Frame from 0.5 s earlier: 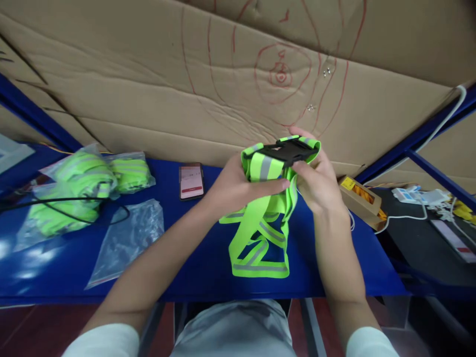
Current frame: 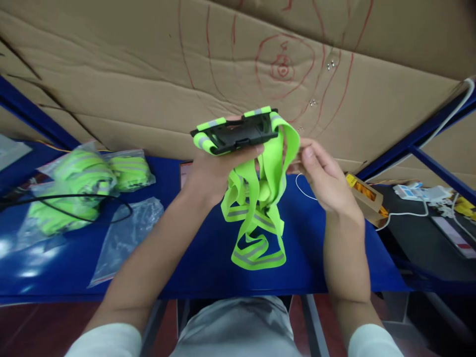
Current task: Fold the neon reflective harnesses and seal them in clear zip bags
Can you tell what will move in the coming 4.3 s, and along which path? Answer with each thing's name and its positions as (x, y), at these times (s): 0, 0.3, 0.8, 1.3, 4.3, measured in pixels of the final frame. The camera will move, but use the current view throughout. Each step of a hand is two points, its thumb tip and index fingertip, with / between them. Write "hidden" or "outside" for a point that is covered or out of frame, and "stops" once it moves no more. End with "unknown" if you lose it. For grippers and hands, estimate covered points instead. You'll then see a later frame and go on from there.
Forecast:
neon reflective harness with black buckle: (254, 178) (251, 173) (250, 159) (215, 148) (193, 134)
left hand: (267, 150)/(247, 127) (253, 135)/(245, 126) (243, 122)/(237, 117) (191, 89)/(202, 93) (167, 90)/(179, 98)
right hand: (301, 152)/(280, 148) (269, 189)/(269, 185) (250, 170)/(250, 158) (286, 159)/(273, 160) (292, 159)/(299, 157)

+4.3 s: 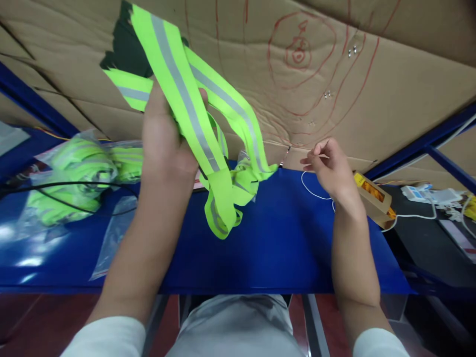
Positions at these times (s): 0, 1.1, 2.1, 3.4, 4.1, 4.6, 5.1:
neon reflective harness with black buckle: (199, 124) (200, 125) (206, 127) (180, 128) (196, 126) (207, 120) (264, 161)
right hand: (304, 155)/(311, 154) (261, 170)/(263, 177) (268, 159)/(265, 174) (276, 169)/(279, 166) (271, 179)/(264, 167) (275, 157)/(276, 155) (312, 177)/(306, 136)

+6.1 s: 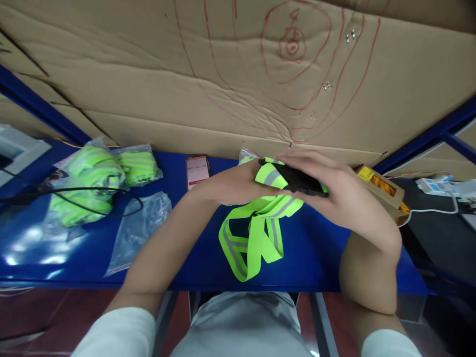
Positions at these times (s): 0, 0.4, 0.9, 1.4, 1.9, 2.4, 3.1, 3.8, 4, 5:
neon reflective harness with black buckle: (268, 206) (299, 172) (307, 170) (301, 172) (292, 192) (305, 190) (293, 202) (291, 208) (281, 208) (280, 208)
left hand: (288, 196)/(289, 182) (295, 181)/(291, 178) unknown
right hand: (285, 192)/(276, 162) (322, 142)/(332, 124) (348, 133)/(360, 112) (334, 146)/(340, 126) (308, 164)/(306, 150) (341, 131)/(324, 142) (310, 152)/(305, 145) (307, 168)/(305, 155) (300, 171)/(303, 140) (303, 159)/(293, 144)

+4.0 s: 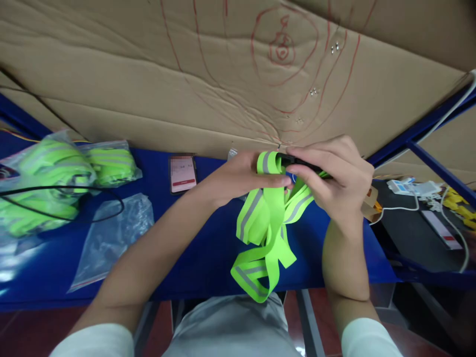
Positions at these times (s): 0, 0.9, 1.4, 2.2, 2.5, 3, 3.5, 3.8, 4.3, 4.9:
neon reflective harness with black buckle: (271, 210) (270, 210) (262, 213) (276, 217) (265, 208) (275, 202) (268, 187) (270, 187) (271, 197) (260, 173)
left hand: (293, 185)/(297, 166) (288, 169)/(289, 149) (281, 178)/(273, 150) (271, 152)/(299, 165) (281, 166)/(285, 155) (286, 182)/(293, 168) (285, 175)/(285, 164) (283, 190)/(289, 175) (251, 150)/(276, 150) (260, 171)/(260, 120)
right hand: (290, 174)/(293, 144) (292, 163)/(283, 148) (282, 182)/(271, 150) (303, 171)/(284, 158) (295, 212)/(282, 161) (293, 173)/(291, 144) (305, 188)/(297, 141) (282, 170)/(276, 148) (284, 172)/(262, 165) (282, 161)/(260, 156)

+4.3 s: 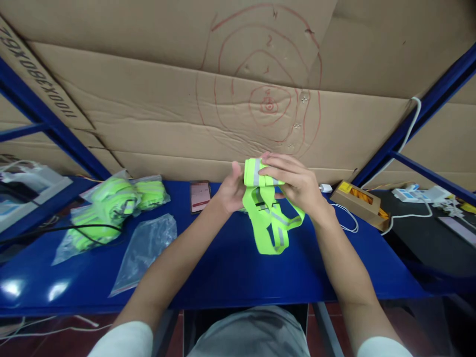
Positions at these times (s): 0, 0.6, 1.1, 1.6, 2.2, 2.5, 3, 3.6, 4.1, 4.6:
neon reflective harness with black buckle: (268, 198) (258, 182) (256, 187) (264, 183) (271, 176) (275, 166) (268, 168) (268, 179) (281, 207) (275, 219)
clear zip bag: (145, 251) (145, 251) (145, 251) (145, 251) (145, 251) (145, 251) (145, 251) (145, 251) (145, 251) (178, 254)
left hand: (249, 165)/(269, 166) (257, 179)/(255, 147) (257, 177)/(244, 148) (272, 187)/(267, 167) unknown
right hand: (275, 179)/(257, 174) (272, 171)/(258, 172) (246, 194)/(244, 182) (255, 198)/(252, 188) (271, 169)/(265, 162) (275, 171)/(270, 146) (271, 178)/(266, 161) (280, 170)/(267, 155) (279, 206)/(279, 197) (271, 216)/(272, 210)

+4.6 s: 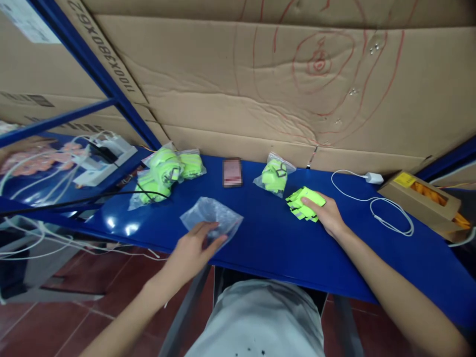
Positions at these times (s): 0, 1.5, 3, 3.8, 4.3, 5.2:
neon reflective harness with black buckle: (305, 203) (299, 221) (285, 239) (291, 232) (288, 234) (287, 249)
clear zip bag: (212, 220) (256, 216) (251, 244) (256, 244) (256, 253) (259, 255)
left hand: (222, 239)/(219, 227) (287, 245)/(291, 201) (269, 202)/(270, 186) (284, 238)/(289, 216) (296, 242)/(288, 230) (297, 255)/(303, 224)
right hand: (301, 200)/(303, 194) (291, 219)/(295, 208) (282, 230)/(282, 224) (289, 227)/(289, 216) (298, 216)/(293, 220) (291, 234)/(292, 242)

